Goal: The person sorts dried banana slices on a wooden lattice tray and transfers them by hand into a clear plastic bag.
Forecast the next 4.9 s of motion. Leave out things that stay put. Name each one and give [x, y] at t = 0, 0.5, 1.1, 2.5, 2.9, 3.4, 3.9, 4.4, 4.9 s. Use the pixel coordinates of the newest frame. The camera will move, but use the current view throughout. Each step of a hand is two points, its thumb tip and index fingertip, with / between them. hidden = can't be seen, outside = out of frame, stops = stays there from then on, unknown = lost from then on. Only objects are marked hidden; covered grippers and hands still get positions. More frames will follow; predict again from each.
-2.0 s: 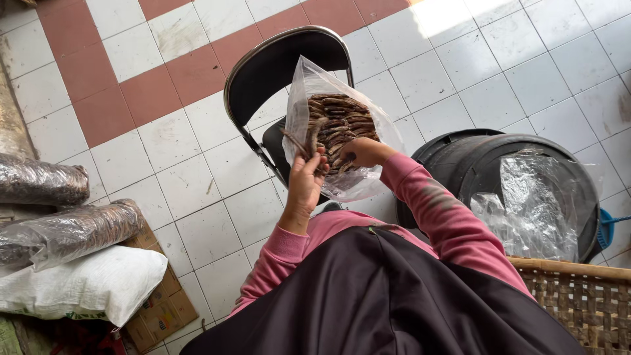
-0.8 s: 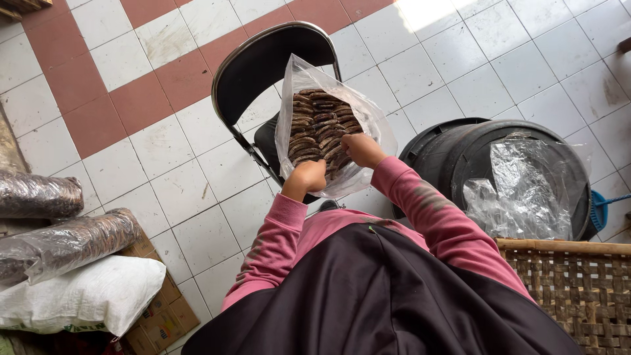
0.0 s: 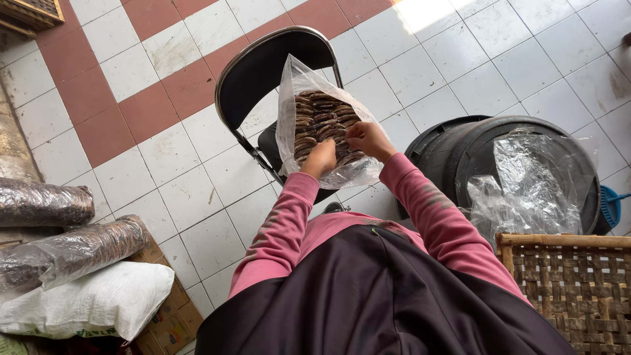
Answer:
bunch of dried banana slices: [325, 146] [330, 141] [341, 138] hidden hidden hidden hidden hidden hidden
left hand: [329, 156]/[331, 147] [334, 148]/[334, 138] [345, 141]/[348, 139] outside outside outside outside outside outside
right hand: [349, 142]/[349, 138] [349, 151]/[348, 144] [448, 225]/[448, 221] outside outside outside outside outside outside

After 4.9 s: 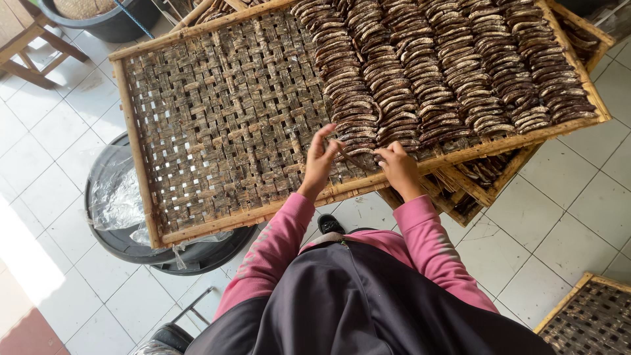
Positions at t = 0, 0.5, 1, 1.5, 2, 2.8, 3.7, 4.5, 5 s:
bunch of dried banana slices: [332, 158] [335, 160] [345, 160] [335, 163] [351, 153] [352, 152] [270, 197] outside outside
left hand: [334, 140]/[333, 123] [354, 151]/[345, 128] [358, 156]/[363, 141] [350, 143]/[347, 129] [363, 147]/[369, 134] [364, 148]/[373, 123] [245, 186]/[255, 167] outside outside
right hand: [381, 161]/[377, 153] [439, 133]/[435, 134] [391, 152]/[393, 144] [408, 142]/[407, 141] [415, 145]/[418, 146] [429, 140]/[434, 136] [387, 172]/[392, 164] outside outside

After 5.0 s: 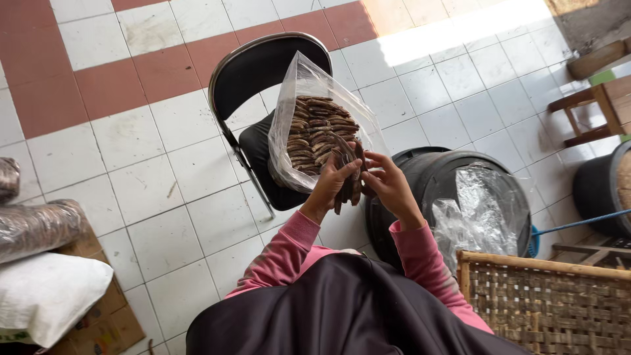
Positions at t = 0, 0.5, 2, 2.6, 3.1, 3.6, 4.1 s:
bunch of dried banana slices: [347, 173] [293, 131] [296, 128] [297, 135] stops
left hand: [356, 164]/[353, 148] [295, 114]/[287, 108] [301, 109]/[295, 103] [309, 122]/[303, 120] [305, 123]/[302, 122] [305, 130]/[299, 124] [305, 129]/[299, 123]
right hand: [364, 176]/[364, 158] [320, 119]/[315, 107] [319, 126]/[317, 120] [310, 124]/[307, 119] [318, 128]/[310, 115] [336, 139]/[328, 130] [337, 133]/[334, 124]

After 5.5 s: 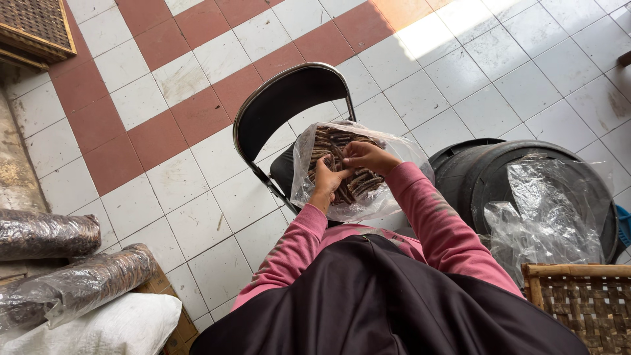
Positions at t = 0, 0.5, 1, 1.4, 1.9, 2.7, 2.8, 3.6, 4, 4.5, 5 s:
bunch of dried banana slices: [333, 163] [330, 168] [327, 163] [326, 162] [326, 162] [321, 156] [321, 156] [313, 156] [317, 161] [311, 157] [309, 157]
left hand: [353, 169]/[331, 155] [341, 159]/[329, 156] [340, 156]/[329, 151] [337, 156]/[326, 149] [336, 158]/[325, 153] [335, 152]/[325, 148] [334, 152]/[326, 149] [323, 154]/[318, 148] [339, 160]/[325, 152] [320, 156]/[309, 151] [317, 154]/[302, 150]
right hand: [345, 159]/[343, 156] [356, 154]/[349, 145] [350, 160]/[347, 150] [347, 154]/[341, 148] [361, 143]/[360, 139] [339, 161]/[334, 151] [339, 155]/[335, 148] [366, 154]/[360, 149] [340, 153]/[330, 146] [350, 145]/[351, 141] [368, 152]/[361, 145]

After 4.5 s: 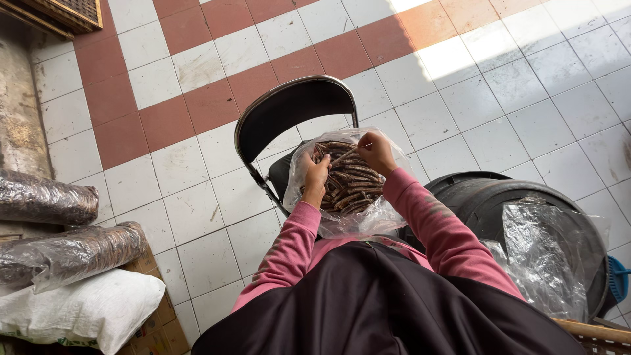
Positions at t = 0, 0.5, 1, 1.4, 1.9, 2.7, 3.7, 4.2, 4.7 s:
bunch of dried banana slices: [318, 156] [317, 156] [320, 157] [321, 156] [322, 159] [322, 160] [319, 163] [316, 166] [325, 206]
left hand: [328, 155]/[317, 149] [326, 154]/[311, 147] [333, 157]/[325, 151] [332, 154]/[326, 148] [333, 158]/[328, 151] [332, 159]/[326, 153] [323, 158]/[318, 153] [319, 158]/[317, 158] [337, 222]/[323, 194]
right hand: [359, 148]/[361, 145] [376, 157]/[370, 150] [372, 149]/[363, 135] [341, 165]/[338, 155] [350, 152]/[347, 149] [367, 154]/[364, 151] [370, 146]/[371, 143] [346, 160]/[348, 144] [336, 197]/[331, 189]

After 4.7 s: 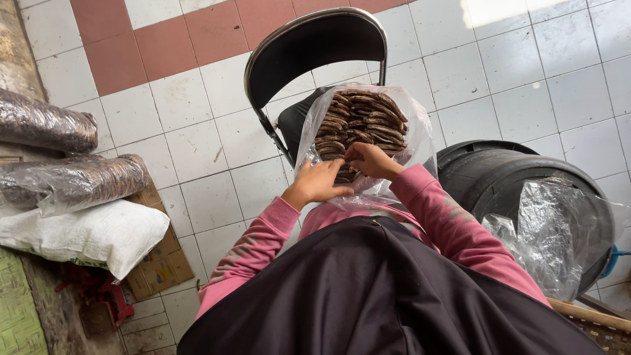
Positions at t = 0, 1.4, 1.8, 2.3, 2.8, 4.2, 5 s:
left hand: [350, 192]/[340, 160] [366, 208]/[373, 176] [414, 228]/[434, 208] outside outside outside outside
right hand: [352, 165]/[348, 155] [334, 181]/[329, 172] [415, 239]/[413, 232] outside outside outside outside

